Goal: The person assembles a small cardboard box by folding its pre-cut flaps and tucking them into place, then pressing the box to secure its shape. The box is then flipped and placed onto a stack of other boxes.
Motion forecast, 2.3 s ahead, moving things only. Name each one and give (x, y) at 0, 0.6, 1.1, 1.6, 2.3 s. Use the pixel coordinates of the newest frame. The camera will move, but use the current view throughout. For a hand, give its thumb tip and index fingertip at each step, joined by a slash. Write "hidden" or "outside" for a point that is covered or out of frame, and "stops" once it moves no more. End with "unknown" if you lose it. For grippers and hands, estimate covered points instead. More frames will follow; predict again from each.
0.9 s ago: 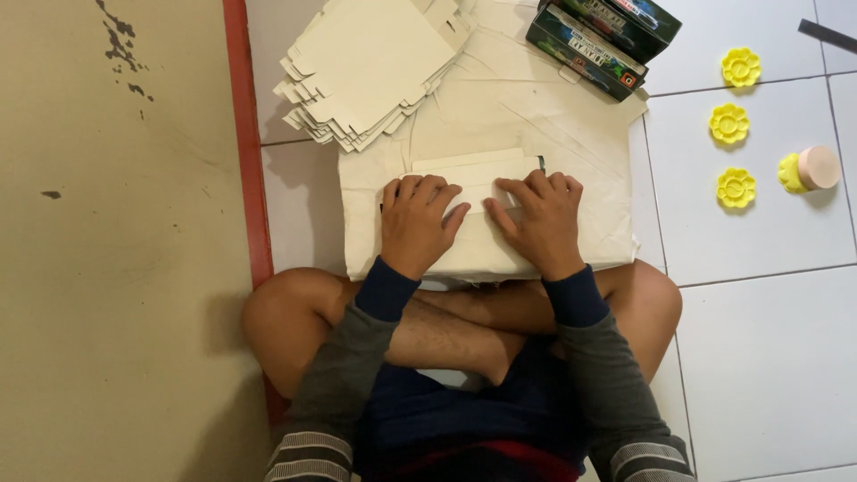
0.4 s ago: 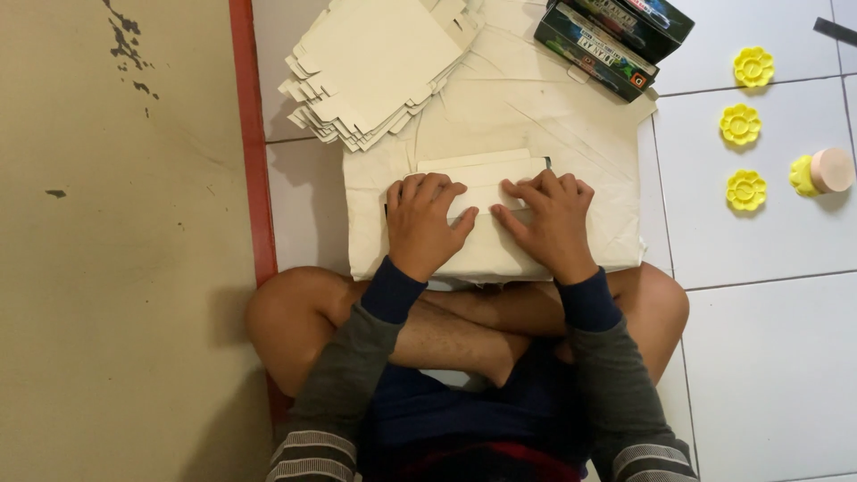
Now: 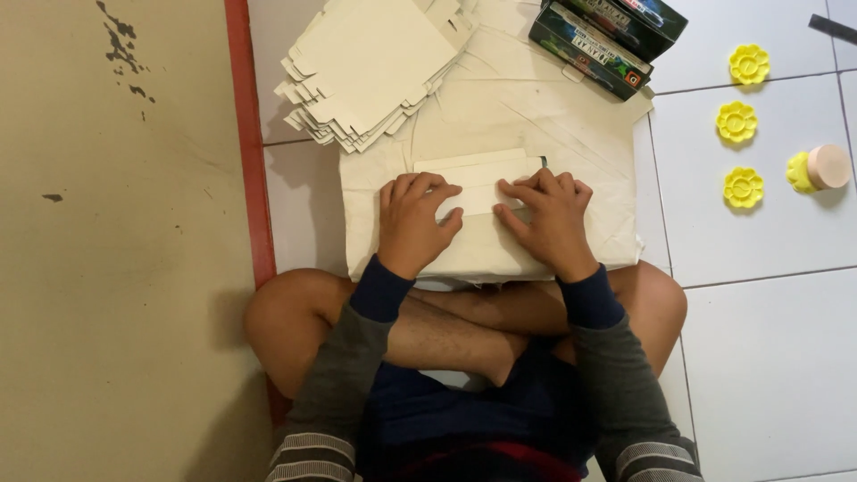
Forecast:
left hand: (458, 212)/(458, 194) (449, 216)/(458, 195) (430, 219)/(450, 206) (432, 215)/(441, 185) (419, 199)/(441, 195)
right hand: (496, 208)/(501, 188) (509, 206)/(499, 185) (526, 211)/(508, 194) (526, 207)/(544, 153) (538, 195)/(537, 196)

